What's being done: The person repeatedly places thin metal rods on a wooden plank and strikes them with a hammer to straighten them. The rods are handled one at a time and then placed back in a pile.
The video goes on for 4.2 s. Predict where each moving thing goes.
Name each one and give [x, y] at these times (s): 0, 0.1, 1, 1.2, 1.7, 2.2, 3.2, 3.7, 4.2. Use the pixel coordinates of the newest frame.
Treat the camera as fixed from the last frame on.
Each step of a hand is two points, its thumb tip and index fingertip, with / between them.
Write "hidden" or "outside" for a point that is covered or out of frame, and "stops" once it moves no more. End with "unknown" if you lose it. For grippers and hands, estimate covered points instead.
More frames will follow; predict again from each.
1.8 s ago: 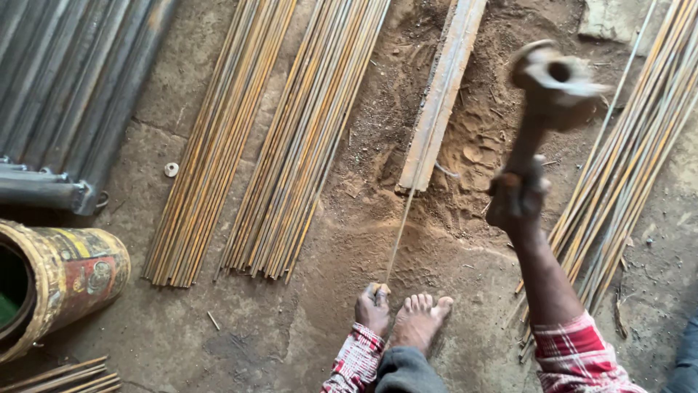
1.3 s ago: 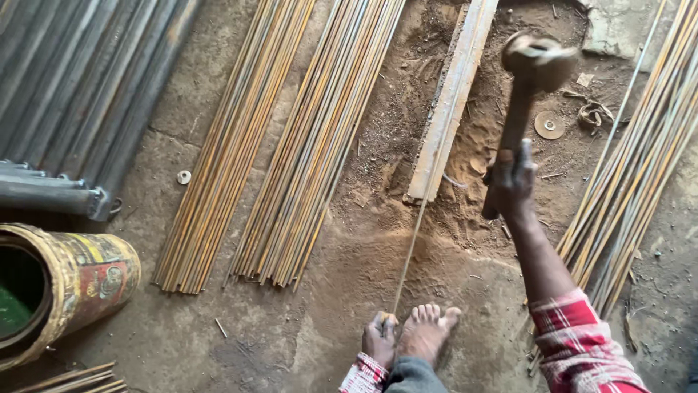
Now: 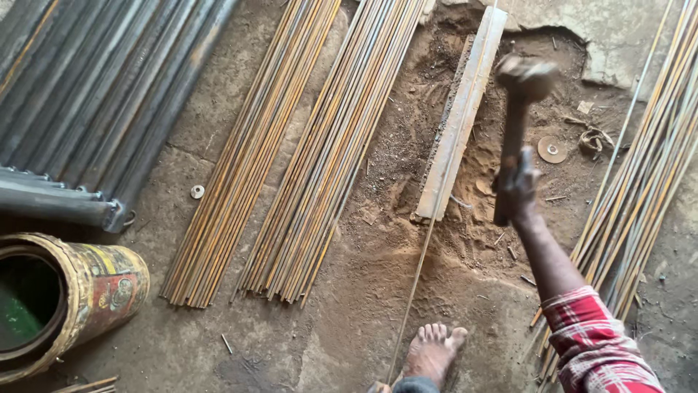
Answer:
metal hammer: [516, 122] [485, 148] [502, 125] [530, 101] [491, 126] [497, 112] [497, 196] [491, 202] [486, 207]
thin metal rod: [442, 191] [441, 190] [439, 193] [440, 194] [440, 191] [441, 193] [445, 164] [600, 71] [477, 120]
left hand: [436, 342]/[452, 336] [441, 339]/[457, 329] [455, 334]/[443, 335] [454, 337]/[445, 334] [462, 334]/[443, 334] [457, 335]/[447, 330] [460, 322]/[457, 325] [615, 105]/[636, 106] [468, 234]/[474, 222]
right hand: [501, 154]/[510, 147] [492, 169]/[497, 173] [507, 148]/[508, 155] [504, 135]/[514, 128] [498, 143]/[504, 144] [503, 137]/[505, 146] [499, 215]/[497, 216] [490, 225]/[489, 226] [489, 227]/[486, 229]

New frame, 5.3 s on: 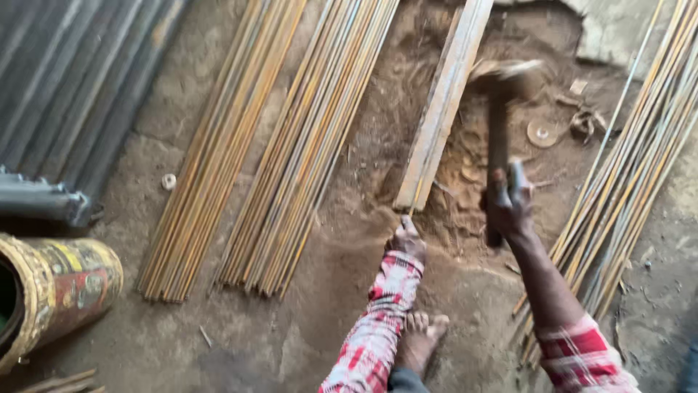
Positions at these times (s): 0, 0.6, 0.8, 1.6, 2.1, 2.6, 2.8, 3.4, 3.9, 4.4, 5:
metal hammer: [498, 131] [479, 121] [485, 158] [481, 200] [488, 186] [479, 132] [522, 103] [486, 115] [493, 199] [497, 192] [492, 115]
thin metal rod: [444, 111] [444, 105] [443, 100] [430, 137] [425, 133] [432, 141] [436, 153] [428, 172] [433, 152] [427, 158] [424, 166]
left hand: [415, 232]/[404, 217] [414, 244]/[403, 229] [438, 303]/[422, 300] [383, 279]/[386, 276] [387, 261]/[389, 264] [390, 275]/[394, 279] [389, 302]/[395, 311] [430, 331]/[432, 324] [403, 310]/[402, 310] [376, 319]/[380, 337] [430, 330]/[429, 327]
right hand: [493, 170]/[491, 172] [490, 144]/[487, 150] [488, 180]/[482, 186] [482, 214]/[485, 221] [492, 212]/[490, 212] [486, 160]/[486, 163] [501, 145]/[503, 144] [491, 136]/[490, 140] [488, 214]/[493, 221] [499, 209]/[494, 216] [497, 152]/[496, 157]

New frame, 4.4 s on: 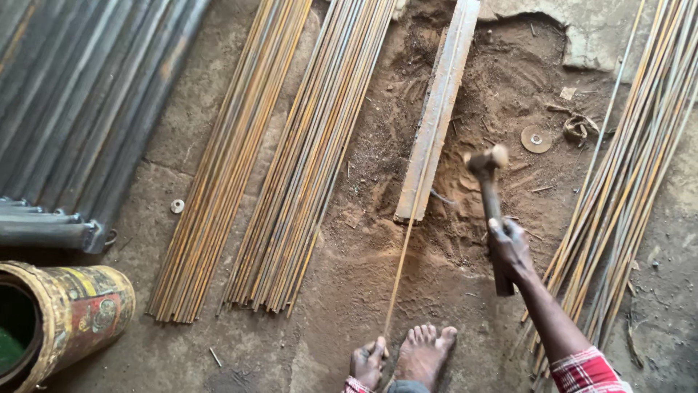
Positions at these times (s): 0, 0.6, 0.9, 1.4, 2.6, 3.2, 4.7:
metal hammer: [491, 204] [478, 132] [478, 145] [471, 146] [478, 131] [492, 148] [505, 92]
thin metal rod: [423, 175] [421, 182] [429, 185] [427, 199] [431, 199] [428, 196] [418, 207]
left hand: [380, 336]/[385, 354] [435, 345]/[435, 342] [440, 343]/[443, 333] [445, 343]/[443, 336] [455, 343]/[438, 342] [450, 347]/[440, 344] [440, 347]/[443, 336]
right hand: [494, 221]/[490, 227] [486, 166]/[485, 171] [478, 169]/[484, 171] [480, 164]/[485, 164] [486, 140]/[491, 144] [495, 167]/[496, 175] [501, 125]/[503, 123]

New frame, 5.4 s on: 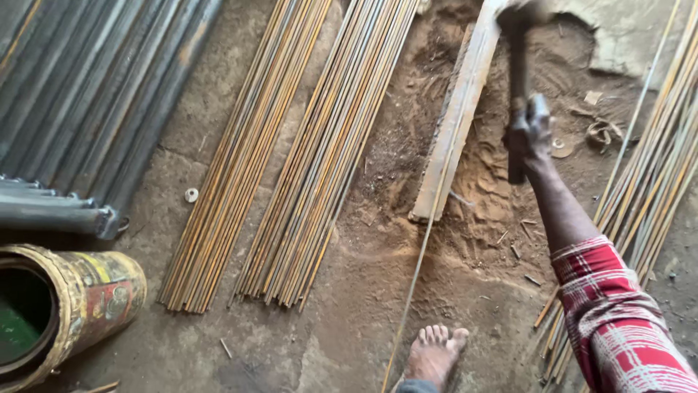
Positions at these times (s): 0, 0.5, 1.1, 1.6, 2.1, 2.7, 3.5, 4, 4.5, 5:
metal hammer: [518, 76] [523, 77] [515, 137] [488, 133] [493, 118] [505, 114] [514, 84] [504, 92] [497, 92] [514, 96]
left hand: [453, 342]/[449, 336] [448, 342]/[448, 336] [442, 343]/[452, 332] [448, 343]/[449, 335] [446, 345]/[449, 336] [457, 340]/[438, 343] [454, 339]/[441, 340] [461, 337]/[440, 341] [456, 342]/[446, 339] [454, 346]/[439, 348]
right hand: [513, 110]/[515, 109] [521, 106]/[528, 101] [520, 161]/[516, 168] [501, 146]/[500, 152] [497, 134]/[500, 141] [499, 140]/[506, 144] [504, 117]/[512, 112] [503, 115]/[506, 115] [504, 110]/[508, 111] [512, 113]/[510, 120]

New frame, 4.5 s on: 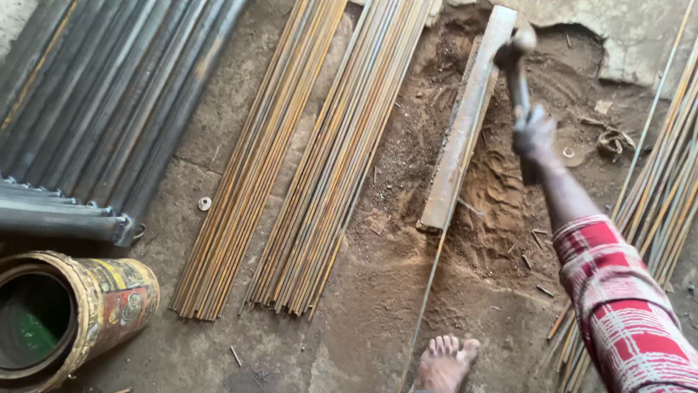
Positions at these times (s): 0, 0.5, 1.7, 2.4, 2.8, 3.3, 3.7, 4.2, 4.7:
metal hammer: [519, 93] [538, 97] [513, 165] [490, 207] [515, 249] [556, 136] [544, 100] [521, 97] [521, 104]
thin metal rod: [454, 196] [458, 200] [447, 211] [442, 212] [443, 204] [437, 212] [441, 205] [448, 197] [449, 193]
left hand: [472, 350]/[462, 346] [470, 354]/[455, 355] [455, 356]/[465, 344] [463, 356]/[465, 348] [457, 353]/[464, 339] [452, 350]/[464, 333] [461, 352]/[460, 346] [470, 351]/[458, 346] [468, 349]/[468, 341]
right hand: [526, 111]/[531, 112] [535, 115]/[532, 122] [519, 196]/[521, 202] [503, 228]/[508, 226] [516, 267]/[525, 271] [536, 181]/[541, 179] [531, 144]/[531, 146] [522, 128]/[531, 130] [521, 128]/[527, 136]

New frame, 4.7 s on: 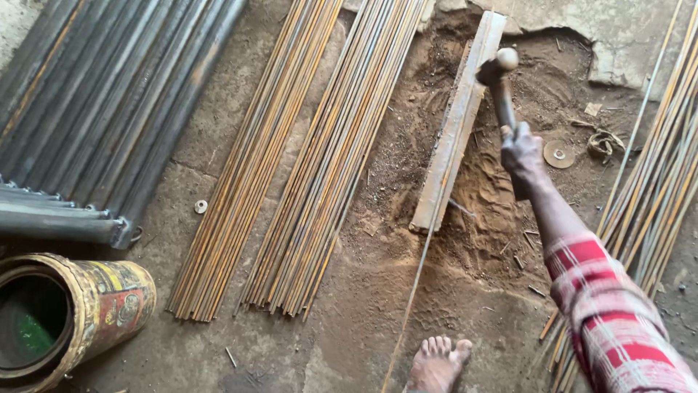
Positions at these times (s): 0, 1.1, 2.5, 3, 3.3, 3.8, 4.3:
metal hammer: [504, 109] [509, 185] [520, 264] [520, 264] [531, 333] [518, 305] [519, 267]
thin metal rod: [441, 196] [438, 212] [459, 162] [533, 102] [633, 84] [560, 116] [441, 167]
left hand: [462, 350]/[463, 342] [455, 355]/[461, 345] [474, 328]/[446, 328] [491, 256]/[512, 254] [616, 135]/[664, 129] [540, 165]/[578, 161] [406, 291]/[412, 306]
right hand: [505, 132]/[512, 139] [500, 215]/[510, 212] [516, 282]/[522, 284] [515, 280]/[521, 284] [513, 289]/[519, 286] [512, 290]/[516, 289] [516, 283]/[518, 291]

